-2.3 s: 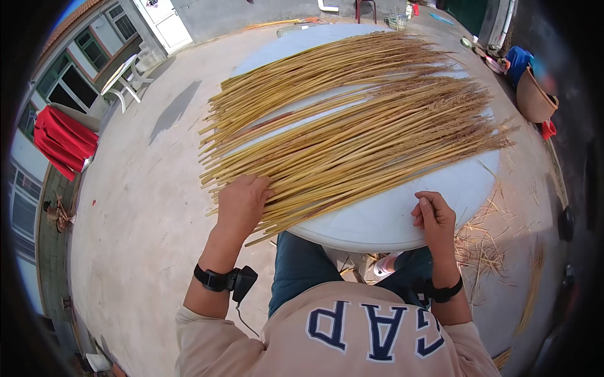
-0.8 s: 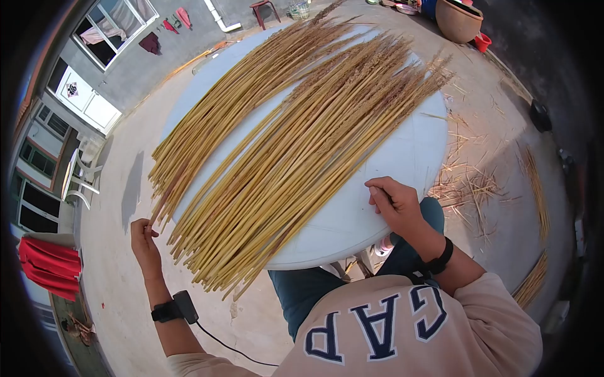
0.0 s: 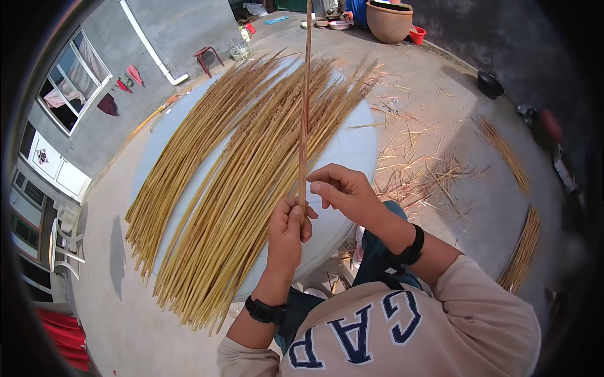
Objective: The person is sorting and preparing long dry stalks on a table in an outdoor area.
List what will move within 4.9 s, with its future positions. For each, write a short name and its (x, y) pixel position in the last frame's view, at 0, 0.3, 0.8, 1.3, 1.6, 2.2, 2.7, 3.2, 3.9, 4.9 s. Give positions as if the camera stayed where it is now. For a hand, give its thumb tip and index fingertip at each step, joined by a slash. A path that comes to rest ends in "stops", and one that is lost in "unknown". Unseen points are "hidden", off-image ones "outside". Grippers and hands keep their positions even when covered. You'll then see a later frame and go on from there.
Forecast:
long dry stalk with seed head: (306, 104) (324, 105) (274, 111) (307, 113) (319, 113) (323, 114) (273, 127) (339, 106) (362, 111) (321, 109)
thin dark brown husk strip: hidden hidden hidden hidden hidden (324, 152) (390, 127) hidden hidden hidden
left hand: (296, 206)/(305, 206) (307, 210)/(307, 208) (285, 204)/(290, 206) (297, 206)/(309, 208) (301, 208)/(312, 210) (306, 207)/(311, 213) (279, 203)/(293, 206) (307, 209)/(312, 213) (306, 210)/(306, 220) (293, 205)/(303, 216)
right hand: (315, 186)/(310, 181) (312, 188)/(309, 188) (319, 187)/(313, 189) (318, 176)/(314, 179) (307, 190)/(304, 193) (317, 181)/(315, 186) (364, 142)/(358, 149) (315, 182)/(313, 188) (324, 186)/(316, 186) (316, 182)/(307, 185)

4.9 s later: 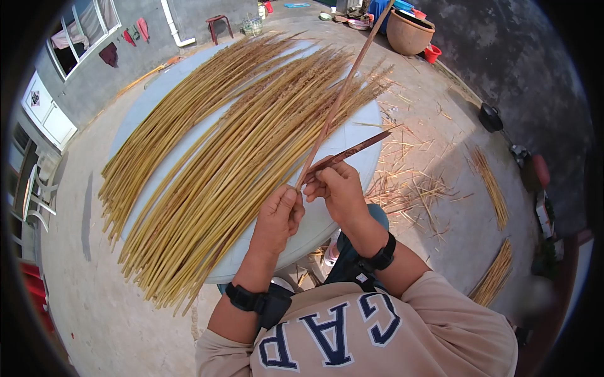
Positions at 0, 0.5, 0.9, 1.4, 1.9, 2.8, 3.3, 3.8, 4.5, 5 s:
long dry stalk with seed head: (341, 96) (326, 97) (324, 95) (342, 96) (297, 98) (218, 119) (191, 142) (196, 136) (394, 77) (215, 129)
wide reddish-brown husk: (349, 153) (356, 153) (356, 147) (361, 159) (407, 126) (315, 170) stops
long pale husk strip: hidden hidden hidden hidden hidden hidden hidden (203, 146) (285, 182) (202, 225)
left hand: (291, 189)/(299, 202) (284, 186)/(295, 200) (285, 186)/(297, 199) (298, 193)/(308, 199) (287, 187)/(297, 195) (278, 189)/(280, 177) (255, 183)/(262, 175) (255, 184)/(266, 179) (283, 192)/(293, 198) (302, 204)/(301, 181)
right hand: (319, 170)/(309, 170) (316, 178)/(310, 170) (321, 165)/(317, 159) (318, 175)/(316, 169) (357, 158)/(352, 152) (295, 212)/(285, 213) (296, 218)/(298, 215) (303, 216)/(300, 220) (375, 154)/(362, 164) (311, 206)/(307, 213)

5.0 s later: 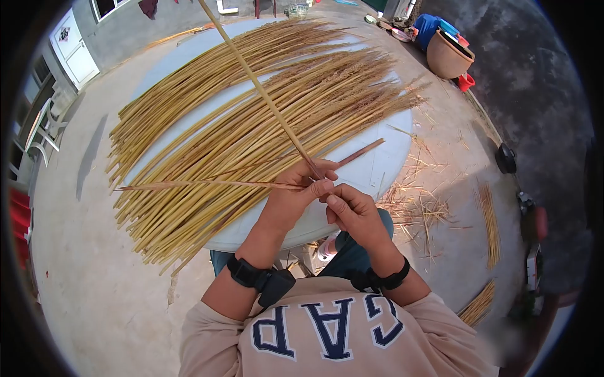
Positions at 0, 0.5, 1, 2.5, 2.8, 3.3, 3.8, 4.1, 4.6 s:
long dry stalk with seed head: (261, 90) (257, 95) (363, 102) (230, 123) (231, 121) (232, 133) (225, 141) (221, 145) (226, 143)
long pale husk strip: (222, 185) (217, 170) (241, 185) hidden hidden hidden hidden hidden hidden
left hand: (333, 186)/(335, 165) (311, 163)/(322, 159) (303, 164)/(322, 168) (282, 153)/(290, 151) (299, 163)/(294, 148) (271, 150)/(275, 148) (260, 148)/(270, 150) (264, 153)/(278, 155) (257, 150)/(270, 153)
right hand: (338, 191)/(331, 197) (323, 204)/(322, 203) (354, 178)/(343, 186) (337, 198)/(340, 186) (337, 199)/(340, 189) (337, 202)/(341, 190) (351, 192)/(352, 186) (352, 183)/(354, 182) (357, 195)/(351, 192)

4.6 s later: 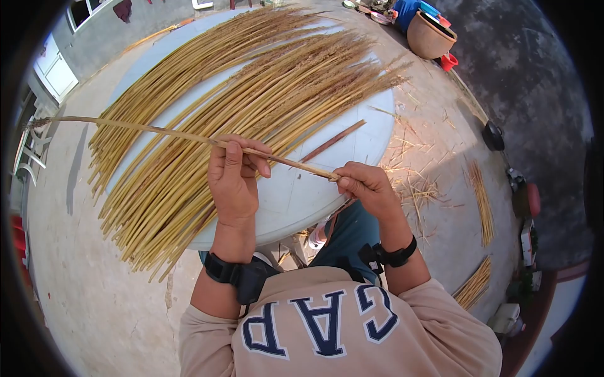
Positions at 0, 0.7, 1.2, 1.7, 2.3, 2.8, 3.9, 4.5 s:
long dry stalk with seed head: (198, 139) (222, 122) (231, 124) (206, 126) (202, 136) (202, 132) (213, 91) (239, 90)
long bent reddish husk strip: (340, 209) (326, 238) (361, 198) hidden hidden hidden hidden hidden
left hand: (229, 142)/(244, 144) (231, 139)/(249, 140) (243, 140)/(258, 145) (224, 139)/(234, 145) (214, 145)/(232, 148) (218, 144)/(234, 149) (258, 143)/(263, 132) (271, 156)/(270, 125)
right hand: (341, 181)/(334, 178) (318, 228)/(310, 220) (383, 146)/(387, 131) (322, 165)/(313, 150) (308, 203)/(304, 165) (382, 164)/(398, 141) (292, 181)/(292, 186) (288, 190)/(294, 186)

